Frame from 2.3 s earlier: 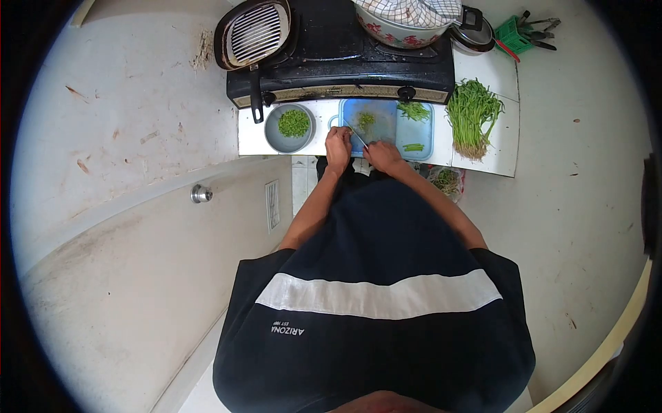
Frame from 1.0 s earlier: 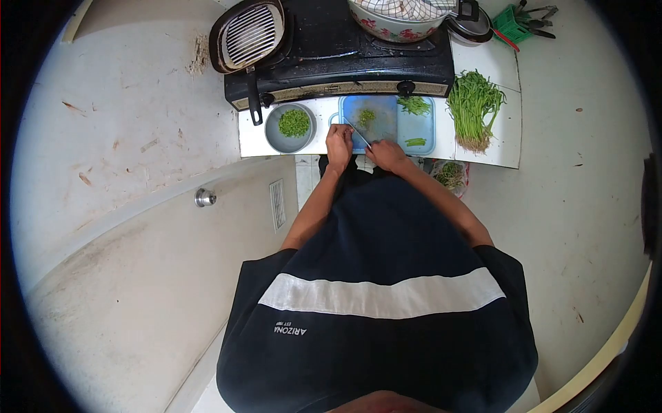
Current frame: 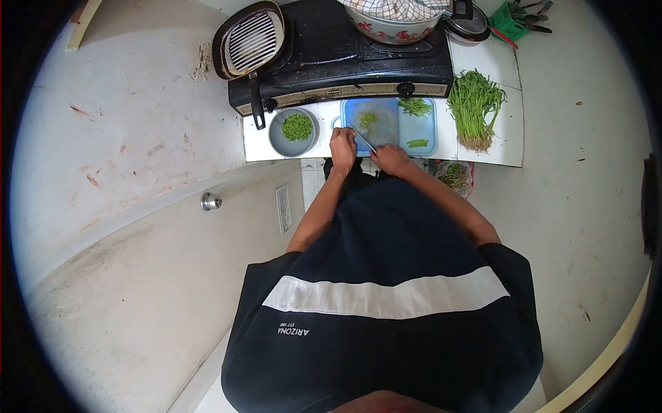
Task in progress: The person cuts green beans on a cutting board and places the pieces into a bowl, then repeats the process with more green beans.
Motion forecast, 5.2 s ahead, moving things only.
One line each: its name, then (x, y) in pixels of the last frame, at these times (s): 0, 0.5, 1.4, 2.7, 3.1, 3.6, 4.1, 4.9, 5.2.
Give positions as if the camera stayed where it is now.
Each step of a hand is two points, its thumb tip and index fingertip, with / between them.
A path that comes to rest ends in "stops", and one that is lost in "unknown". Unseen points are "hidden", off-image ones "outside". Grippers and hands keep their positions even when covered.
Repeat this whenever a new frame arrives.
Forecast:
small kitchen knife: (369, 146) (368, 142) (365, 133) (372, 139) stops

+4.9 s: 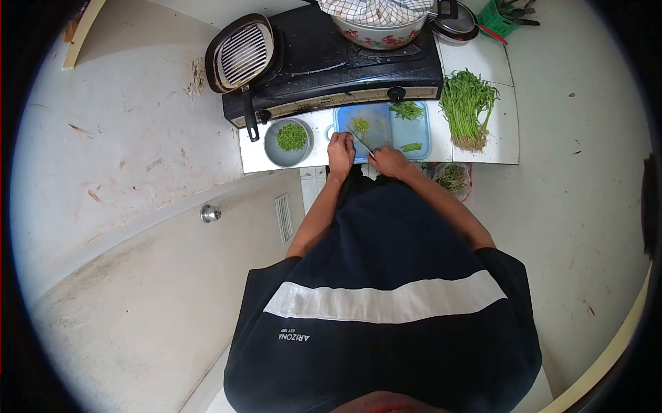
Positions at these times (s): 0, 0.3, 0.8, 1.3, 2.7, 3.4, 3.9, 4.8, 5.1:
small kitchen knife: (365, 147) (364, 147) (361, 145) (360, 142) (361, 146) (360, 141) (356, 140) stops
right hand: (369, 158)/(377, 161) (366, 157)/(376, 160) (364, 154)/(373, 158) (363, 154)/(372, 157) (365, 156)/(374, 159) (365, 154)/(373, 147) (361, 152)/(365, 144) stops

